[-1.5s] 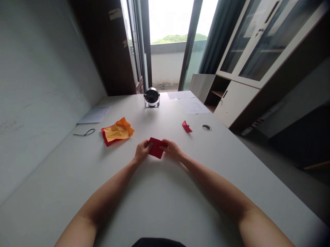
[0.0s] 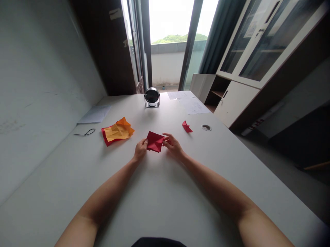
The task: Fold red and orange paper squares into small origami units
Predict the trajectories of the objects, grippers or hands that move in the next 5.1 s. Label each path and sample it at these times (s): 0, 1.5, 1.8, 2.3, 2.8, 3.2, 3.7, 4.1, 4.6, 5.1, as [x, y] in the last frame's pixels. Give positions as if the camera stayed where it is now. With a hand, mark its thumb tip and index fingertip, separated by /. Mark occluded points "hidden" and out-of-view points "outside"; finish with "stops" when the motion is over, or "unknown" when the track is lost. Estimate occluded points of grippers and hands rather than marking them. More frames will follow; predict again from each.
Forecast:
red folded origami paper: [155, 142] [160, 148] [160, 150] [158, 155] [155, 156] [154, 152] [154, 152] [156, 152] [154, 146] [154, 145]
left hand: [149, 140]/[150, 144] [154, 146]/[154, 144] [155, 146]/[155, 141] [155, 146]/[155, 150] [153, 144]/[154, 147] [149, 141]/[150, 144] [150, 141]/[150, 145] [152, 143]/[152, 145] [147, 139]/[148, 142] [147, 139]/[148, 141]
right hand: [164, 142]/[163, 135] [163, 142]/[166, 146] [162, 143]/[165, 143] [159, 148]/[161, 150] [159, 150]/[161, 151] [161, 145]/[164, 149] [160, 145]/[162, 149] [161, 145]/[163, 148] [165, 140]/[165, 144] [159, 150]/[157, 148]

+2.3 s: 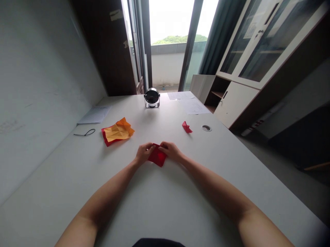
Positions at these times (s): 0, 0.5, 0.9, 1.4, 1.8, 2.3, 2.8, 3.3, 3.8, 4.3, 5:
red folded origami paper: [158, 156] [155, 156] [154, 152] [154, 152] [155, 152] [154, 147] [154, 145] [156, 148] [158, 148] [158, 150] [157, 151]
left hand: [155, 147]/[155, 150] [153, 145]/[154, 147] [149, 141]/[150, 145] [150, 142]/[150, 146] [152, 143]/[152, 146] [147, 140]/[147, 142] [147, 139]/[148, 141] [154, 144]/[155, 142] [156, 147]/[157, 145] [156, 148]/[158, 146] [153, 143]/[154, 147]
right hand: [159, 148]/[161, 150] [158, 150]/[160, 152] [161, 145]/[164, 150] [160, 146]/[162, 149] [161, 145]/[162, 148] [165, 141]/[164, 145] [159, 150]/[157, 148] [159, 148]/[159, 149] [160, 147]/[161, 145] [160, 146]/[162, 147] [161, 146]/[163, 149]

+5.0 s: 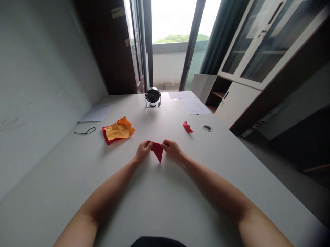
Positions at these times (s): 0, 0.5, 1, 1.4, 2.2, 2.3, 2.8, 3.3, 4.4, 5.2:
red folded origami paper: [158, 150] [160, 148] [159, 142] [158, 145] [155, 147] [155, 147] [154, 147] [157, 145] [157, 145] [162, 146]

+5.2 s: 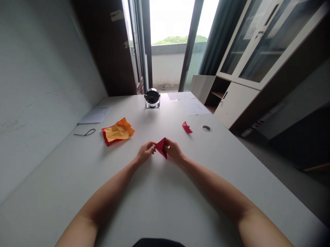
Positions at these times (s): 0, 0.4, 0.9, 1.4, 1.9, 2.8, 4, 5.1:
left hand: [156, 147]/[158, 146] [158, 148]/[157, 141] [160, 151]/[159, 138] [152, 147]/[156, 141] [156, 147]/[157, 142] [156, 147]/[156, 149] [152, 143]/[153, 147] [153, 144]/[150, 145]

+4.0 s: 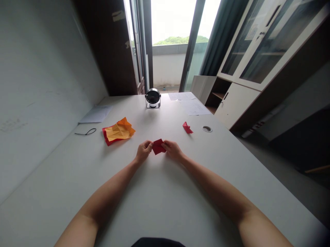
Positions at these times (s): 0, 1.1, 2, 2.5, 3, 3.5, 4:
right hand: [162, 144]/[162, 149] [160, 149]/[159, 148] [165, 140]/[162, 140] [163, 143]/[161, 144] [163, 144]/[161, 143] [163, 144]/[160, 142] [161, 145]/[160, 145]

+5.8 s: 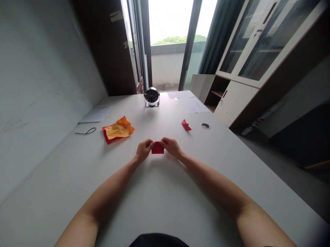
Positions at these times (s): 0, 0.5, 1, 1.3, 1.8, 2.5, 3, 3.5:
red folded origami paper: [158, 148] [159, 148] [159, 145] [158, 141] [156, 137] [155, 138] [157, 140] [158, 143]
left hand: [155, 144]/[154, 146] [155, 144]/[155, 147] [154, 143]/[155, 145] [154, 142]/[154, 144] [152, 140]/[153, 142] [152, 140]/[153, 140] [154, 142]/[153, 138] [156, 145]/[158, 144]
right hand: [161, 142]/[161, 145] [161, 141]/[162, 144] [158, 149]/[155, 147] [159, 146]/[157, 143] [161, 142]/[161, 143] stops

